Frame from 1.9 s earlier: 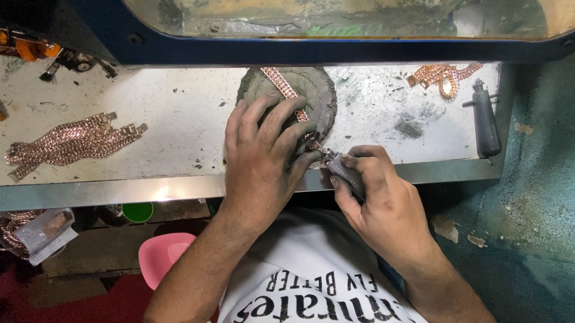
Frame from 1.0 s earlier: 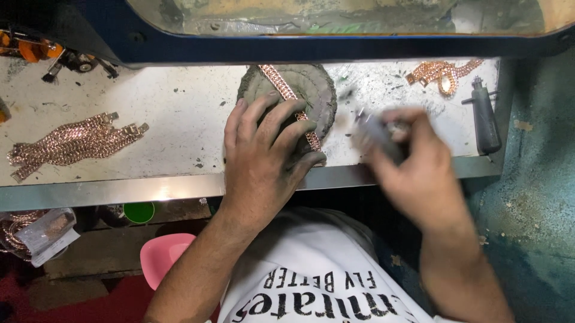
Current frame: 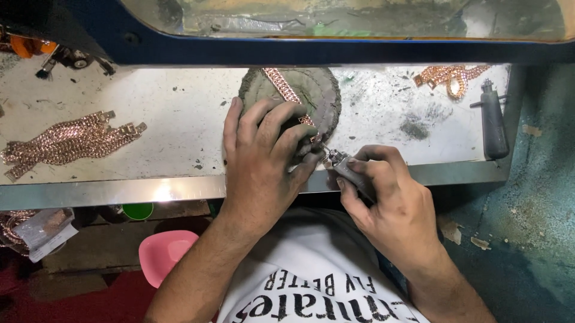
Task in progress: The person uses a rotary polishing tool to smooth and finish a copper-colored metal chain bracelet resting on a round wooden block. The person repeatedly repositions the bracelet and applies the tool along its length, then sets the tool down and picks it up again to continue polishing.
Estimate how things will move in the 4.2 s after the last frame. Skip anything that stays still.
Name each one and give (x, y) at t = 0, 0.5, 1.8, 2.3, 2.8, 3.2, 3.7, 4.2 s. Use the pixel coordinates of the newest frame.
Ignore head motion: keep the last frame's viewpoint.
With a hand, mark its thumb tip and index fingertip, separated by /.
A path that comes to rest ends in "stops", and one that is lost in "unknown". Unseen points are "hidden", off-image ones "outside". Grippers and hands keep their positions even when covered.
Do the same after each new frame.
gray rotary polishing tool with wheel bit: (354, 175) (353, 176) (351, 174) (374, 157) (422, 107) (357, 176) (352, 174) (352, 174)
right hand: (339, 184)/(358, 165) (338, 185)/(356, 166) (336, 183)/(354, 162) (360, 165)/(375, 141) (404, 109)/(427, 91) (345, 182)/(363, 164) (344, 182)/(357, 161) (343, 183)/(357, 161)

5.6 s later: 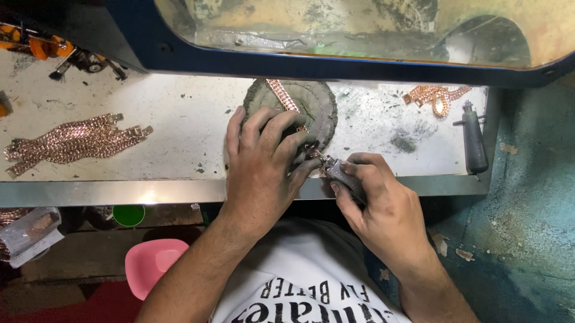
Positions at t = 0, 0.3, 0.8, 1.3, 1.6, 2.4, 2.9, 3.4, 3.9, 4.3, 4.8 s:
gray rotary polishing tool with wheel bit: (346, 179) (367, 167) (402, 117) (349, 186) (347, 186) (348, 180) stops
right hand: (336, 188)/(349, 167) (354, 173)/(368, 153) (394, 122)/(409, 100) (339, 192)/(351, 176) (337, 193)/(346, 175) (340, 187)/(350, 170) stops

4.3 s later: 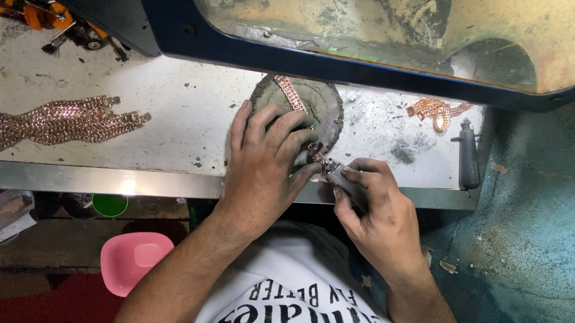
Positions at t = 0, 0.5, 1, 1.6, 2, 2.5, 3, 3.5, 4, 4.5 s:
gray rotary polishing tool with wheel bit: (347, 184) (345, 184) (399, 135) (380, 170) (350, 191) (347, 190) (347, 188) (346, 187) (361, 188) (419, 182)
copper chain bracelet: (306, 125) (306, 125) (309, 132) (308, 130) (309, 128) (308, 129) (308, 129) (308, 129) (309, 131) (311, 138)
left hand: (318, 167)/(311, 135) (317, 167)/(312, 134) (325, 177)/(315, 144) (325, 165)/(317, 143) (313, 161)/(313, 142) (316, 161)/(314, 139) (317, 161)/(314, 139) (315, 163)/(315, 138) (314, 162)/(316, 141) (320, 170)/(313, 150)
right hand: (340, 194)/(353, 176) (339, 195)/(351, 174) (390, 136)/(411, 119) (371, 171)/(392, 152) (340, 201)/(358, 181) (339, 200)/(354, 181) (339, 197)/(356, 177) (337, 197)/(350, 177) (355, 195)/(364, 172) (423, 183)/(445, 152)

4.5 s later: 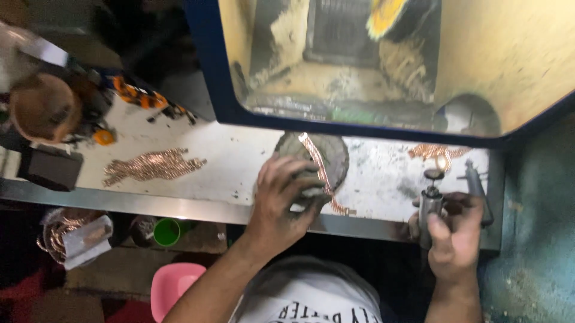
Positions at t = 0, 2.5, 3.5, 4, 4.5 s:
gray rotary polishing tool with wheel bit: (430, 215) (424, 217) (423, 209) stops
right hand: (432, 216)/(452, 186) (421, 222)/(427, 201) (420, 217)/(427, 196) (417, 213)/(425, 193) (420, 211)/(428, 195)

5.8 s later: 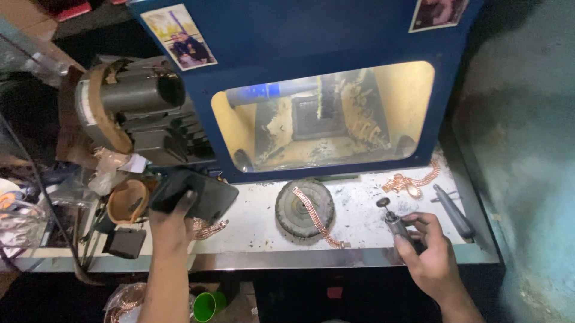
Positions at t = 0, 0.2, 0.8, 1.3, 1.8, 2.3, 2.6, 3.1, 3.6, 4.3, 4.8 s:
gray rotary polishing tool with wheel bit: (400, 231) (399, 233) (399, 229) (372, 196) (367, 196) (380, 199) (384, 199) (396, 198) (386, 211) (352, 232) (351, 239)
black smartphone: (194, 196) (194, 183) (202, 172) stops
left hand: (191, 193)/(173, 175) (194, 180)/(172, 169) (171, 203)/(145, 201) (324, 188)/(326, 179) (324, 185)/(325, 178) (331, 239)/(314, 201) (330, 243)/(318, 202) (326, 237)/(315, 207) (319, 236)/(308, 207) (325, 229)/(313, 207) (324, 229)/(312, 207)
right hand: (399, 238)/(406, 219) (397, 238)/(405, 220) (395, 237)/(404, 215) (366, 201)/(372, 187) (365, 202)/(369, 188) (377, 199)/(384, 186) (382, 199)/(388, 187) (385, 200)/(398, 183) (368, 221)/(379, 188) (338, 248)/(337, 207) (342, 255)/(336, 213)

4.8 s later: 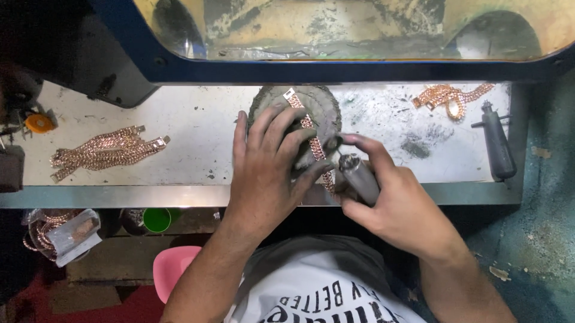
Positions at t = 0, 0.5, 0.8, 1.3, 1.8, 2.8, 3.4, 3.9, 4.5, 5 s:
gray rotary polishing tool with wheel bit: (360, 180) (393, 168) (394, 171) (389, 175) (387, 174) (370, 183) (366, 181) (357, 185) stops
left hand: (326, 167)/(311, 133) (332, 172)/(316, 135) (325, 166)/(315, 137) (331, 172)/(316, 137) (332, 174)/(314, 135) (331, 171)/(315, 144) (324, 163)/(311, 137) (320, 162)/(312, 140) (322, 163)/(311, 136) (324, 167)/(313, 135)
right hand: (345, 202)/(343, 140) (382, 172)/(408, 146) (378, 175)/(409, 151) (377, 183)/(409, 159) (376, 181)/(395, 154) (360, 193)/(379, 167) (358, 193)/(378, 167) (350, 197)/(366, 170) (344, 201)/(350, 169) (348, 199)/(358, 167)

